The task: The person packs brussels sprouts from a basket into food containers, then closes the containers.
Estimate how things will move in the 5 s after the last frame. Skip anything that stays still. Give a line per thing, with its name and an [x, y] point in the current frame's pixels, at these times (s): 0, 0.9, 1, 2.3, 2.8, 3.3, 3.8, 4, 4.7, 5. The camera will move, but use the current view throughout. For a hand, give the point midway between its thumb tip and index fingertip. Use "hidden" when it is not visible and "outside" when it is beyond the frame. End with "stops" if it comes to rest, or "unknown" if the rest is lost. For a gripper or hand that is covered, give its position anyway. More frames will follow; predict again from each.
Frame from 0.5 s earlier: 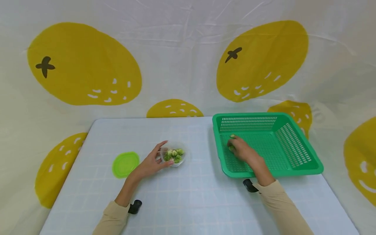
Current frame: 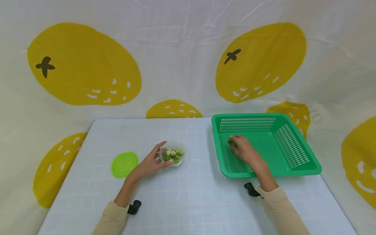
large brussels sprout: [231, 144] [228, 134] [227, 133] [199, 134] [189, 138] [180, 143] [175, 146] [174, 147] [171, 148] [169, 148]
right hand: [230, 146] [225, 136] [224, 135] [196, 136] [185, 140] [176, 145] [172, 148] [170, 148] [166, 149] [166, 149]

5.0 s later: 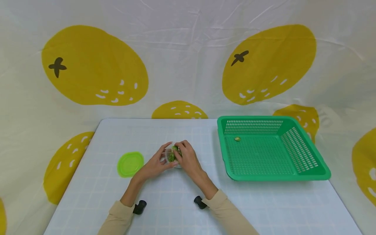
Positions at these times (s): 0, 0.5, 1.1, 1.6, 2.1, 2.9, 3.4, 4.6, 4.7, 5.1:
right hand: [172, 150] [174, 149] [179, 147] [187, 139] [200, 129] [224, 121] [231, 126] [237, 138] stops

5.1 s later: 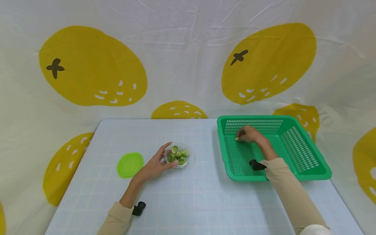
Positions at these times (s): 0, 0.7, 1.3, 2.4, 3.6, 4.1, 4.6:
small brussels sprout: [237, 138] [237, 135] [235, 130] [221, 130] [194, 143] [186, 149] [182, 153]
right hand: [238, 139] [239, 135] [235, 131] [221, 132] [193, 146] [184, 151] [179, 155]

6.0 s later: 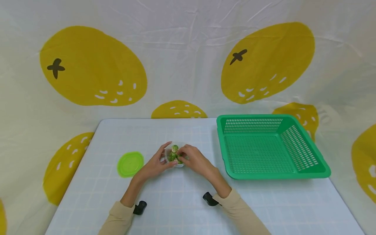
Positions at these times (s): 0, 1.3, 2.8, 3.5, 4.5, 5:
left hand: [173, 153] [172, 153] [145, 153] [127, 157] [115, 166] [116, 169]
right hand: [177, 158] [184, 152] stops

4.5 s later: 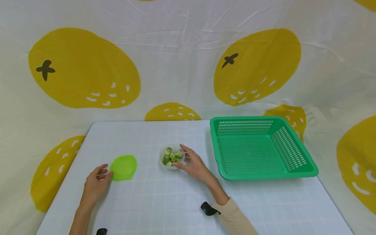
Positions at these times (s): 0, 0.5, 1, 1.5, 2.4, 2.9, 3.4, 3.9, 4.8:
green container lid: [123, 168] [124, 168] [126, 166] [132, 161] [146, 155] [159, 153] [166, 152] [170, 152] [172, 153]
left hand: [107, 170] [108, 173] [111, 170] [117, 164] [133, 158] [145, 156] [152, 154] [156, 153] [158, 155]

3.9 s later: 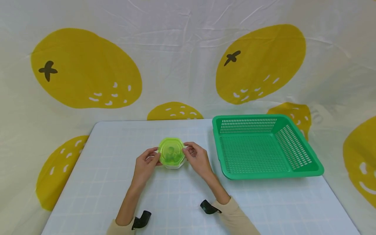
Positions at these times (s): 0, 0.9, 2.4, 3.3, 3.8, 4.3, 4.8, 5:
left hand: [158, 152] [161, 154] [166, 145] [165, 146] [166, 146] [164, 146] [162, 150] [163, 150]

